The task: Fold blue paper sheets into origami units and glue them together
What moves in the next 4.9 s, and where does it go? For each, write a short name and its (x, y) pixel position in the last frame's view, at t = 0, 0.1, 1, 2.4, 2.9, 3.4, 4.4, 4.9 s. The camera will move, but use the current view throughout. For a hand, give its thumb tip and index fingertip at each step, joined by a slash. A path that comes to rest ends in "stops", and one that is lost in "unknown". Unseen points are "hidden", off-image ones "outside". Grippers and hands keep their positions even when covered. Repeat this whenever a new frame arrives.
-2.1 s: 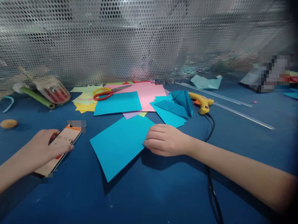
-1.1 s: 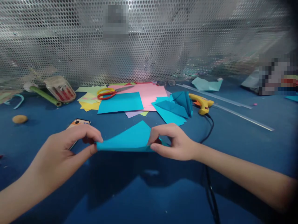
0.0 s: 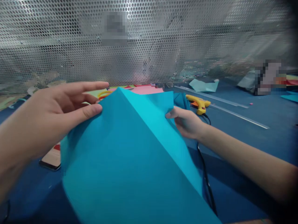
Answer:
blue paper sheet: (156, 146) (160, 149) (160, 158) (153, 146) (153, 147) (154, 147) (156, 149) (158, 149)
blue paper sheet: hidden hidden (113, 161) (111, 142) stops
left hand: (103, 105)/(100, 89) (106, 110)/(107, 96) (130, 144)/(130, 127) (128, 135)/(135, 125) (128, 135)/(134, 126) (129, 136)/(134, 128) (129, 143)/(136, 133) (128, 142)/(139, 132)

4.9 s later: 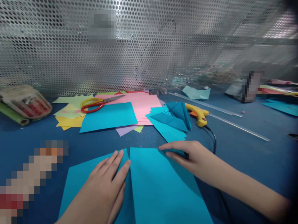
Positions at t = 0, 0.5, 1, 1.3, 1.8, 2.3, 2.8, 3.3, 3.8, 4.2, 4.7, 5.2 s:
blue paper sheet: (165, 187) (169, 187) (165, 183) (166, 184) (171, 183) (173, 182) (175, 182) (178, 184) (182, 184) (185, 185) (185, 184) (181, 177)
blue paper sheet: (96, 190) (98, 189) (100, 185) (100, 185) (102, 185) (103, 185) (103, 184) stops
left hand: (121, 180)/(136, 161) outside/(134, 173) outside/(131, 158) outside/(131, 159) outside/(135, 162) outside/(139, 169) outside/(141, 176) outside/(142, 183) outside/(149, 190) outside/(151, 205) outside unknown
right hand: (166, 151)/(156, 150) (168, 149)/(160, 148) (167, 150)/(159, 137) (168, 153)/(160, 150) (170, 152)/(163, 150) (170, 160)/(164, 152) (173, 164)/(165, 149) (177, 169)/(165, 147) (183, 172)/(166, 151) (187, 172)/(168, 150) (194, 178)/(169, 147) (182, 161)/(167, 144)

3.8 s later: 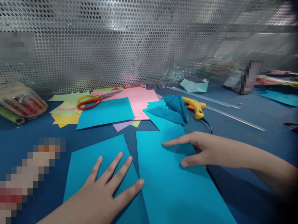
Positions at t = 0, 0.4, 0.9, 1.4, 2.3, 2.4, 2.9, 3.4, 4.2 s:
blue paper sheet: (177, 175) (180, 175) (181, 174) (176, 168) (175, 165) (175, 165) (174, 165) (177, 167) (177, 167)
left hand: (124, 223)/(145, 181) outside/(147, 195) outside/(158, 214) unknown
right hand: (178, 164)/(162, 144) (182, 163)/(164, 143) (189, 169)/(165, 140) (177, 153)/(164, 137) (180, 162)/(169, 148) (182, 166)/(171, 151) (184, 166)/(185, 161) (185, 170)/(187, 164) (188, 169)/(191, 162)

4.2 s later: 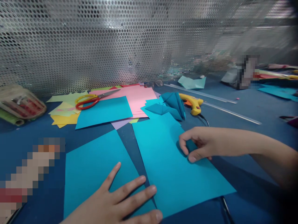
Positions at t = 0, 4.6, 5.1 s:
blue paper sheet: (174, 162) (146, 157) (150, 174)
blue paper sheet: (102, 176) (112, 201) (112, 201)
right hand: (184, 163)/(187, 157) (165, 175)/(145, 163) (169, 215)/(155, 195)

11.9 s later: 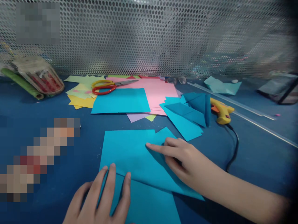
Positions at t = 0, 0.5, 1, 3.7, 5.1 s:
blue paper sheet: (151, 165) (153, 164) (153, 164) (163, 187) (145, 160)
right hand: (165, 149)/(145, 147) (157, 154)/(146, 147) (159, 152)/(145, 148) (167, 177)/(149, 163) (168, 166)/(158, 163)

